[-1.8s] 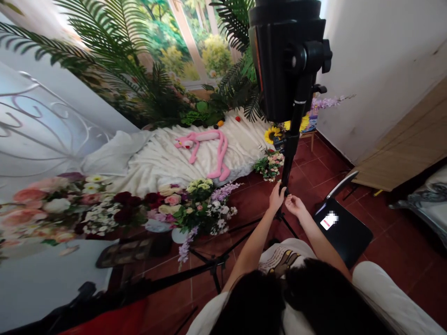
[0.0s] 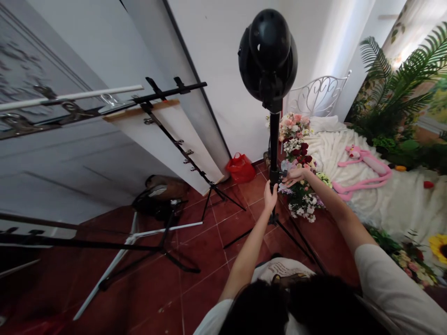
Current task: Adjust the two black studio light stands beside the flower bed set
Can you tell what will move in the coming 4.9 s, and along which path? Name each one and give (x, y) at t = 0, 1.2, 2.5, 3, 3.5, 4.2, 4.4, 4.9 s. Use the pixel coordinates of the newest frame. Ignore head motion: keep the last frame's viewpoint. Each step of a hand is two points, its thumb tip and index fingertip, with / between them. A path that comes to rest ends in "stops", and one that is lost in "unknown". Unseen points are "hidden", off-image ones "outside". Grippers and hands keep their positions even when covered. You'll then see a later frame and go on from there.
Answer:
black light stand with cylindrical LED head: (426, 330) (426, 330) (426, 330) (426, 330) (426, 330) outside outside outside
black light stand with dome reflector lamp: (274, 163) (275, 143) (276, 147) (292, 200) stops
left hand: (276, 184)/(274, 179) (273, 184)/(272, 180) (274, 184)/(273, 179) (286, 211)/(285, 208) (367, 260)/(369, 258) (420, 327)/(418, 320) (416, 326)/(417, 319) outside/(421, 323)
right hand: (282, 180)/(285, 179) (272, 156)/(274, 148) (277, 176)/(283, 182) (306, 218)/(304, 219) (358, 288)/(357, 285) outside outside outside

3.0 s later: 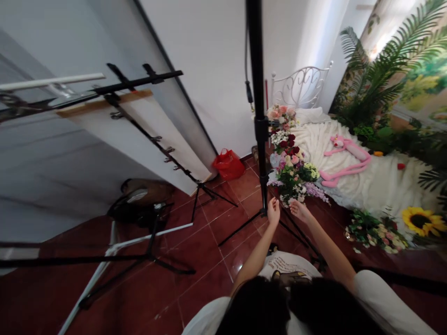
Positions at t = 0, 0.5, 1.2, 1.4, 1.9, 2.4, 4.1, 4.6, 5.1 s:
black light stand with cylindrical LED head: (402, 278) (402, 278) outside outside outside (433, 283) (404, 278) stops
left hand: (278, 200)/(276, 197) (352, 234)/(353, 232) (394, 280)/(393, 276) (391, 280)/(392, 275) (395, 286)/(395, 277) (383, 282)/(392, 274) (299, 205)/(300, 200) (263, 178)/(260, 173) (263, 174)/(262, 170)
right hand: (297, 204)/(295, 206) (345, 259)/(344, 257) (382, 289)/(385, 297) (393, 294)/(406, 301) outside (412, 280)/(440, 286) unknown

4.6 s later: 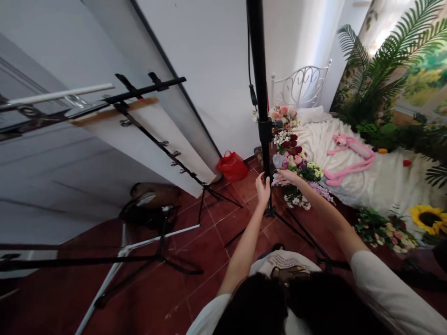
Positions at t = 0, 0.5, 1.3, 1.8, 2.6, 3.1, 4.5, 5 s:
black light stand with cylindrical LED head: (416, 277) (416, 277) (416, 277) (416, 277) (416, 277) (416, 277) (416, 270) (416, 266)
black light stand with dome reflector lamp: (265, 135) (265, 134) (265, 147) (266, 153) (290, 185) (305, 206) stops
right hand: (277, 172)/(277, 175) (273, 166)/(275, 168) (262, 157)/(264, 151) (275, 170)/(275, 167) (285, 179)/(284, 183) (334, 238)/(331, 237) (360, 328)/(356, 327) outside

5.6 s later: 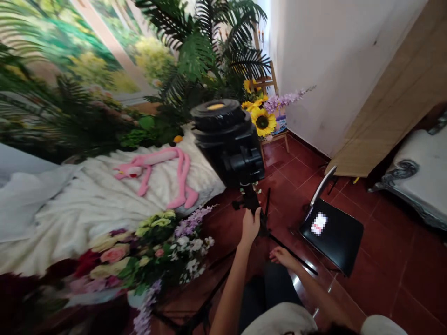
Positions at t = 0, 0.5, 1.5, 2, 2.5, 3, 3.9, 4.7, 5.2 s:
black light stand with cylindrical LED head: (249, 194) (253, 193) (251, 173) (249, 161) (250, 162) stops
left hand: (258, 208)/(258, 205) (258, 209)/(259, 206) (261, 208)/(257, 201) (260, 206)/(255, 200) (260, 206)/(256, 201) (223, 221)/(224, 211) outside outside outside
right hand: (271, 250)/(272, 253) (268, 212)/(263, 216) (245, 194)/(249, 180) (265, 204)/(264, 197) (266, 214)/(266, 212) (246, 229)/(242, 230) outside outside unknown

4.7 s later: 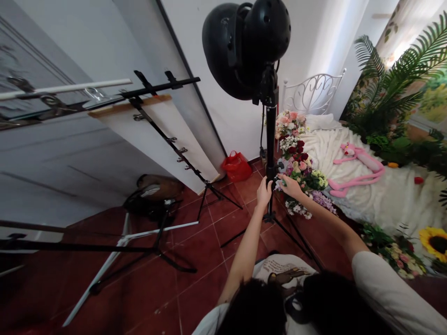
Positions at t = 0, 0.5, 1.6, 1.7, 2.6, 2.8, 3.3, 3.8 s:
black light stand with dome reflector lamp: (271, 160) (270, 149) (271, 138) (271, 140) (280, 191) stops
left hand: (271, 182)/(270, 176) (270, 183)/(268, 177) (271, 182)/(269, 177) (271, 181)/(269, 177) (367, 257)/(369, 258) (409, 305)/(414, 304) (416, 317)/(416, 314) (413, 316)/(414, 314)
right hand: (279, 183)/(276, 178) (268, 159)/(269, 155) (278, 173)/(280, 171) unknown

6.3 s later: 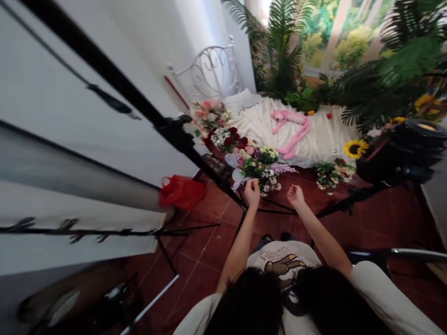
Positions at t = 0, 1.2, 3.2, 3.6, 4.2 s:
black light stand with dome reflector lamp: (178, 137) (190, 141) (211, 164) (215, 177) (215, 177)
left hand: (256, 182)/(259, 182) (216, 180)/(213, 176) (218, 185)/(214, 179) unknown

